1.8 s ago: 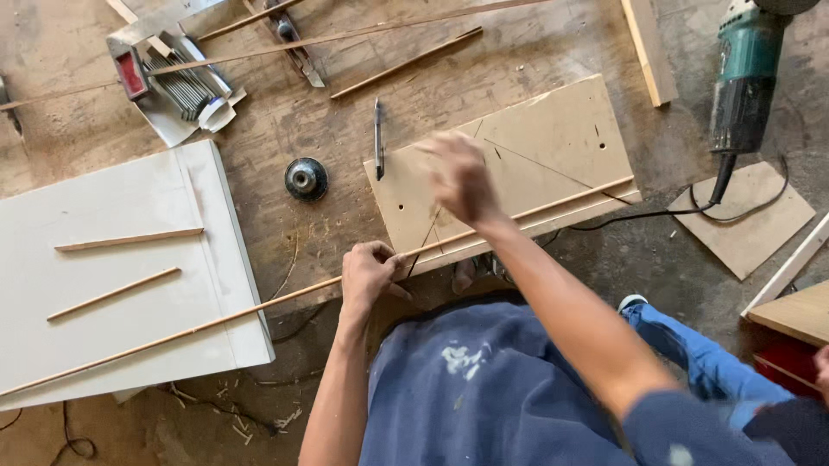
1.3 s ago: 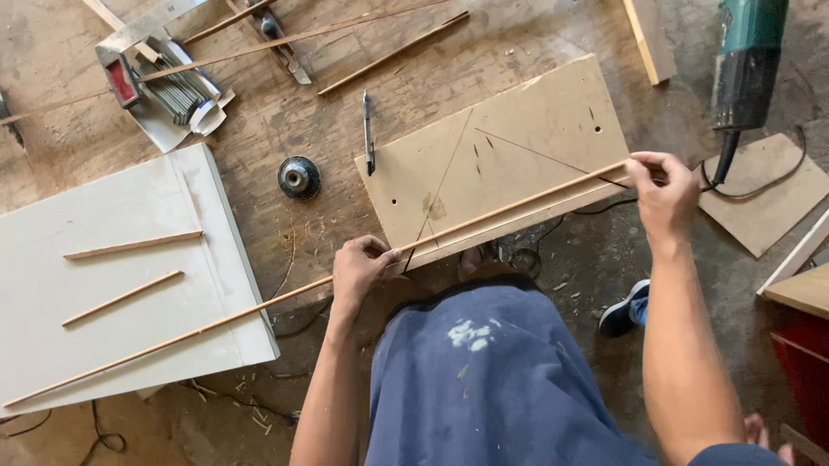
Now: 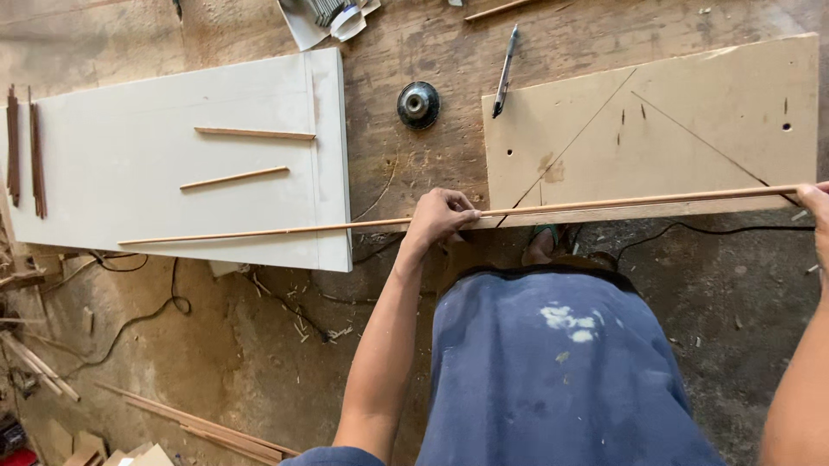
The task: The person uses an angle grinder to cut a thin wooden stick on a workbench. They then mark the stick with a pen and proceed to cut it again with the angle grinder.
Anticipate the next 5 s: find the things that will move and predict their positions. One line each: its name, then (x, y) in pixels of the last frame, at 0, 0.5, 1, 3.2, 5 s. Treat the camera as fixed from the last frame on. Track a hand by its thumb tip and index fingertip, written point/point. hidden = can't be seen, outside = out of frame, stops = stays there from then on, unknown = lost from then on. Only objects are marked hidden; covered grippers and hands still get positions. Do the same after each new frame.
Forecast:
long thin wooden stick: (466, 215) (451, 217) (443, 217) hidden (638, 180)
left hand: (478, 214)/(474, 217) (486, 210)/(479, 210) (494, 206)/(482, 211) (546, 176)/(517, 173) (791, 171)/(814, 152)
right hand: (799, 183)/(804, 193) (808, 182)/(819, 188) (803, 190)/(812, 189) (774, 341)/(762, 333) unknown

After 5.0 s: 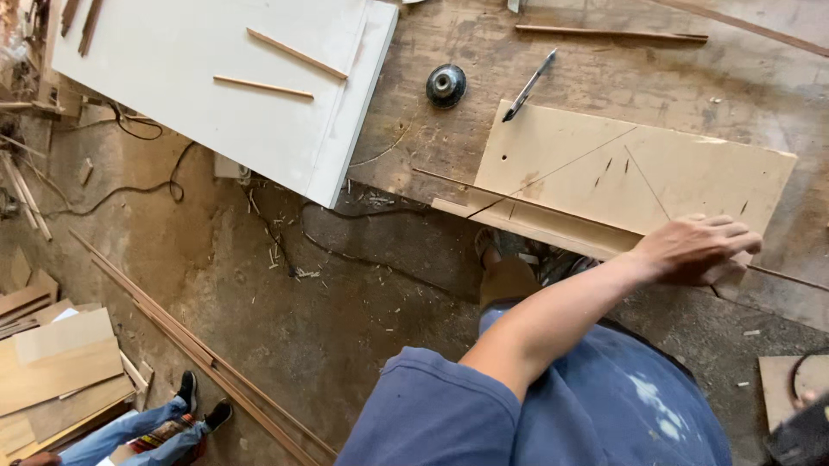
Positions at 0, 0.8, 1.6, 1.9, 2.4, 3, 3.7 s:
long thin wooden stick: (609, 224) (598, 229) (642, 247) (674, 257) (699, 282) stops
teal angle grinder: hidden (804, 317) outside outside outside (789, 465) outside
left hand: (729, 261)/(751, 250) (695, 257)/(712, 248) (600, 268)/(606, 235) (627, 261)/(621, 246) (808, 389)/(763, 347) outside outside

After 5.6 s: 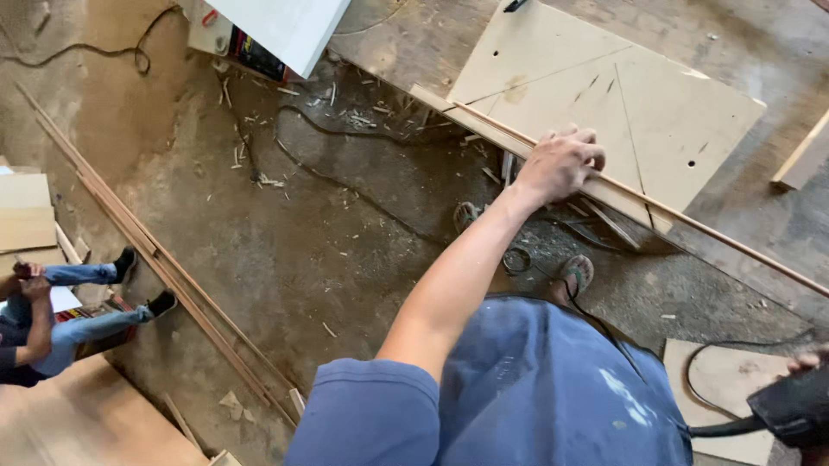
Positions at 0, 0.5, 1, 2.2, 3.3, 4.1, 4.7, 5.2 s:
long thin wooden stick: (641, 198) (685, 231) (678, 227) (676, 226) (633, 203) stops
teal angle grinder: hidden outside (771, 290) (749, 281) (717, 265) stops
left hand: (596, 175)/(597, 169) (601, 184)/(601, 178) (604, 187)/(601, 181) (606, 186)/(599, 178) (592, 186)/(585, 194) stops

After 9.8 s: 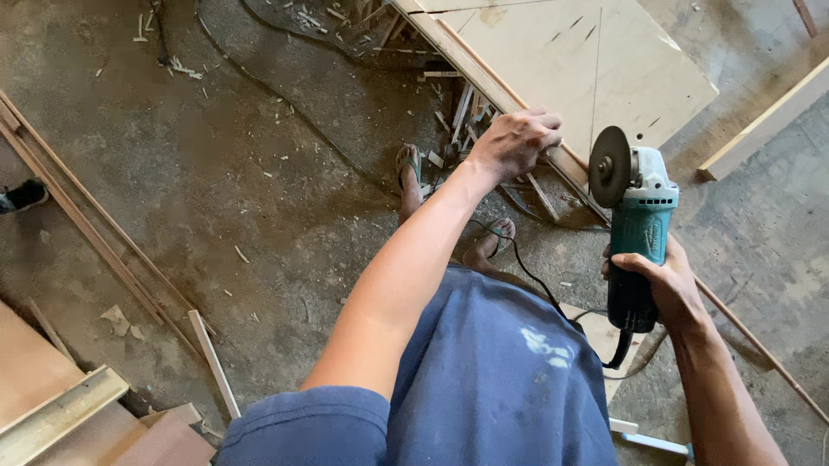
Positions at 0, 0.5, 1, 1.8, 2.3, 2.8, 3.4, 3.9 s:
long thin wooden stick: (580, 162) (580, 162) (519, 101) (496, 88) stops
teal angle grinder: (639, 233) (639, 233) (662, 229) (744, 166) outside (597, 21) (731, 106) outside
left hand: (550, 138)/(540, 147) (552, 136)/(539, 146) (547, 137)/(544, 147) (717, 271)/(678, 264) (580, 135)/(553, 137) (497, 138)/(500, 126) (601, 181)/(593, 167) outside/(796, 235)
right hand: (617, 258)/(623, 245) (617, 257)/(623, 244) (641, 261)/(636, 243) (722, 190)/(672, 177) (558, 57)/(546, 54) (632, 40)/(560, 20) (650, 237)/(619, 196) (596, 380)/(573, 357)

